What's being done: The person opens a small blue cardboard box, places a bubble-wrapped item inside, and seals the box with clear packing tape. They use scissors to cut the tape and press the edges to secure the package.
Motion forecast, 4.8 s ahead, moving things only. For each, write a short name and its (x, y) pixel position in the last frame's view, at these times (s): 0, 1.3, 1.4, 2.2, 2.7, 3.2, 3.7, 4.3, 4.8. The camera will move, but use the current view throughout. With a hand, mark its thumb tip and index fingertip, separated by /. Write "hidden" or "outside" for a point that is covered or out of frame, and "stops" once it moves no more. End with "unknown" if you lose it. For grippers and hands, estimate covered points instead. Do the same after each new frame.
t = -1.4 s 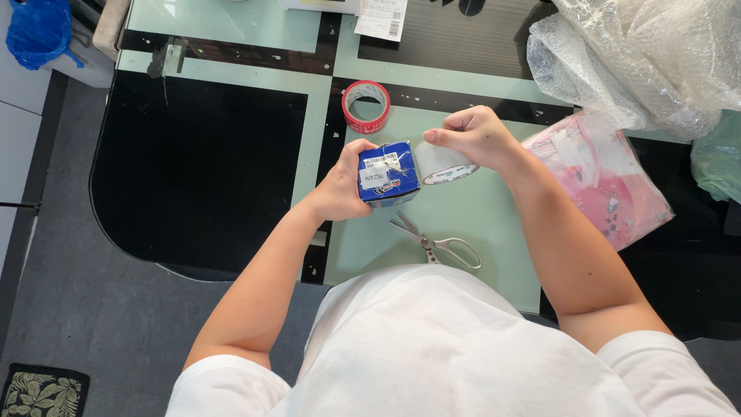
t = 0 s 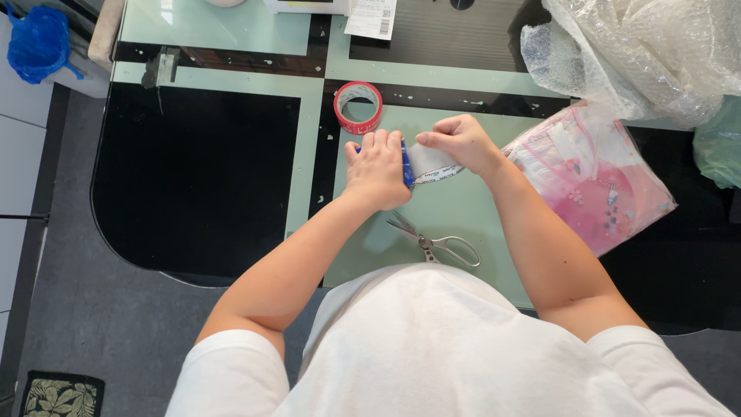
small blue cardboard box: (391, 164) (384, 186) (386, 186) (389, 178) (396, 173) (363, 198) (363, 185) (352, 181) (369, 190)
clear packing tape roll: (435, 161) (461, 159) (461, 160) (465, 161) (424, 143) (351, 179) (415, 157) (412, 150) (423, 153)
silver metal scissors: (430, 243) (430, 243) (430, 243) (430, 243) (430, 243) (430, 243) (430, 243) (430, 243) (464, 247)
left hand: (398, 191)/(397, 140) (371, 222)/(348, 175) (370, 222)/(349, 176) (415, 199)/(407, 144) (403, 194)/(368, 140) (367, 210)/(331, 154) (371, 212)/(339, 156) (416, 185)/(376, 128) (439, 137)/(421, 153)
right hand: (418, 137)/(439, 152) (438, 154)/(471, 155) (439, 156)/(469, 156) (439, 156)/(470, 157) (394, 131)/(426, 124) (321, 164)/(346, 170) (377, 155)/(412, 147) (451, 162)/(455, 165) (482, 265)/(483, 239)

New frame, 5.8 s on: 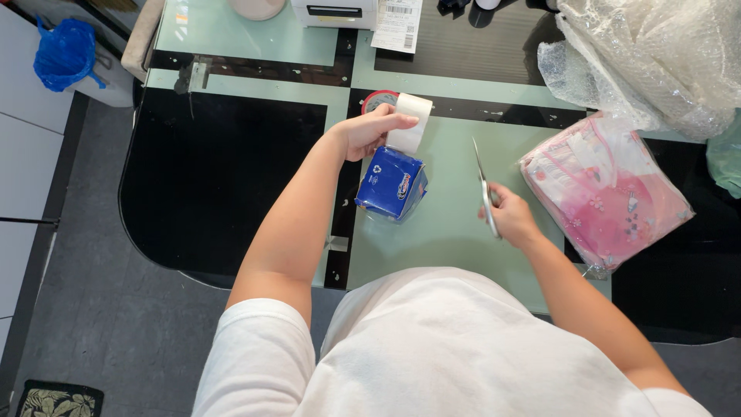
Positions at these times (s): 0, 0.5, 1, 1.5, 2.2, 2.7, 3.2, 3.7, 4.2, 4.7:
small blue cardboard box: (391, 185) (391, 185) (391, 185) (391, 185) (391, 185) (382, 184) (419, 206) (434, 202) (426, 199) (422, 200)
clear packing tape roll: (409, 123) (414, 113) (410, 109) (348, 72) (319, 138) (303, 177) stops
silver metal scissors: (486, 191) (423, 195) (463, 181) (472, 175) (501, 188) stops
left hand: (413, 121)/(406, 119) (415, 137)/(404, 88) (406, 127)/(407, 85) (357, 95)/(334, 65) (345, 167)/(292, 137) (378, 196)/(354, 138) (405, 210)/(386, 177) (427, 195)/(422, 180) (450, 237)/(430, 173) (429, 229)/(431, 175)
right hand: (479, 207)/(483, 184) (442, 220)/(424, 185) (463, 201)/(458, 173) (476, 191)/(470, 169) (400, 143)/(387, 156) (426, 184)/(419, 179) (443, 180)/(443, 178) (445, 176)/(451, 166) (446, 166)/(447, 173) (472, 191)/(454, 187)

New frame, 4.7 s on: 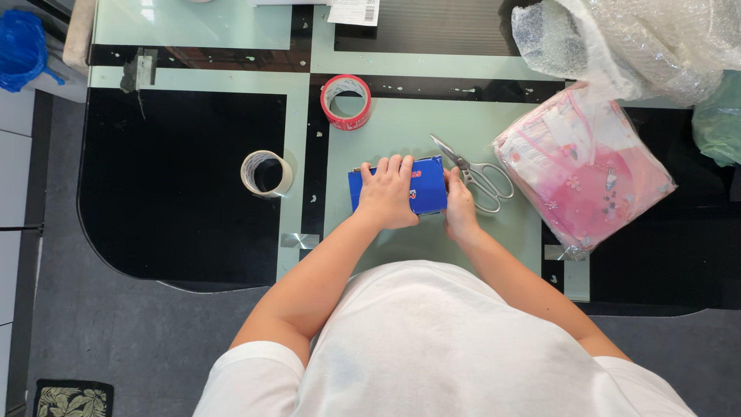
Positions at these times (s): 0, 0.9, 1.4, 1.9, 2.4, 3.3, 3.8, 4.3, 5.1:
small blue cardboard box: (401, 186) (392, 175) (406, 172) (396, 161) (404, 173) (391, 173) stops
clear packing tape roll: (266, 174) (266, 174) (266, 174) (266, 174) (266, 174) (266, 174) (269, 172) (341, 207) (396, 210)
left hand: (410, 218)/(407, 159) (401, 214)/(363, 152) (407, 204)/(377, 142) (399, 161)/(378, 150) (403, 210)/(388, 162) (301, 186)/(247, 142) (264, 166)/(269, 144) (331, 201)/(342, 191) (369, 189)/(374, 196)
right hand: (454, 171)/(437, 166) (397, 213)/(388, 170) (403, 199)/(399, 154) (415, 169)/(419, 143) (436, 209)/(405, 145) (416, 201)/(427, 145) (399, 196)/(406, 146) (380, 234)/(372, 169) (399, 220)/(416, 201)

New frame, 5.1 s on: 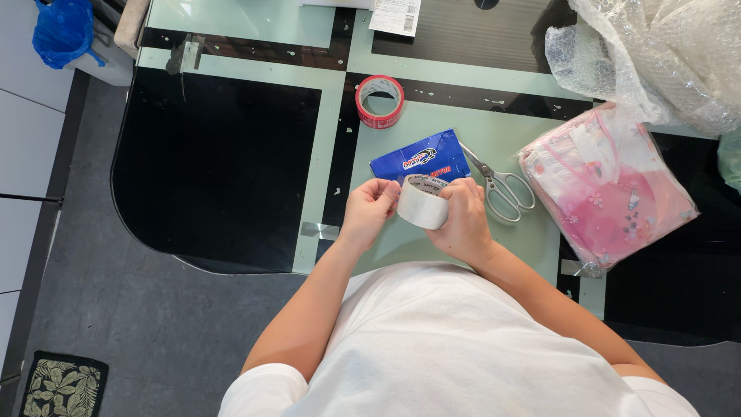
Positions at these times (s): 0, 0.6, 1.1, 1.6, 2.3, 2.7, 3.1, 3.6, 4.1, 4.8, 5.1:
small blue cardboard box: (420, 164) (420, 164) (420, 164) (426, 172) (424, 164) (423, 164) (422, 164) (426, 165) (428, 171) (436, 153) (433, 169)
clear packing tape roll: (424, 202) (439, 192) (440, 182) (437, 182) (445, 207) (444, 216) (443, 217) (439, 219) (451, 195) (455, 193) (449, 172)
left hand: (396, 183)/(400, 191) (409, 128)/(392, 136) (419, 138)/(403, 139) (407, 167)/(422, 150) (419, 199)/(411, 174) (421, 196)/(411, 171) (419, 198)/(405, 187) (417, 204)/(406, 157) (416, 193)/(414, 142) (422, 192)/(411, 145) (420, 189)/(408, 155)
right hand: (422, 215)/(443, 196) (432, 198)/(438, 194) (437, 166)/(436, 172) (452, 176)/(440, 191) (455, 192)/(444, 210) (451, 201)/(444, 221) (450, 202)/(443, 222) (443, 201)/(441, 222) (453, 183)/(447, 202) (455, 184)/(450, 199) (455, 170)/(448, 177)

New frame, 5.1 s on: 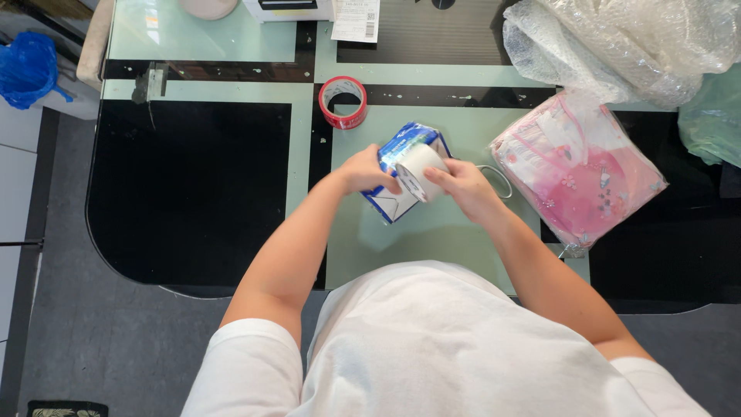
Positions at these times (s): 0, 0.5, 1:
small blue cardboard box: (405, 171) (387, 159) (401, 157)
clear packing tape roll: (421, 173) (382, 133) (367, 121)
left hand: (396, 192)/(382, 159) (405, 216)/(391, 174) (406, 185)/(382, 163)
right hand: (427, 170)/(422, 177) (392, 135)/(383, 145) (426, 178)/(421, 146)

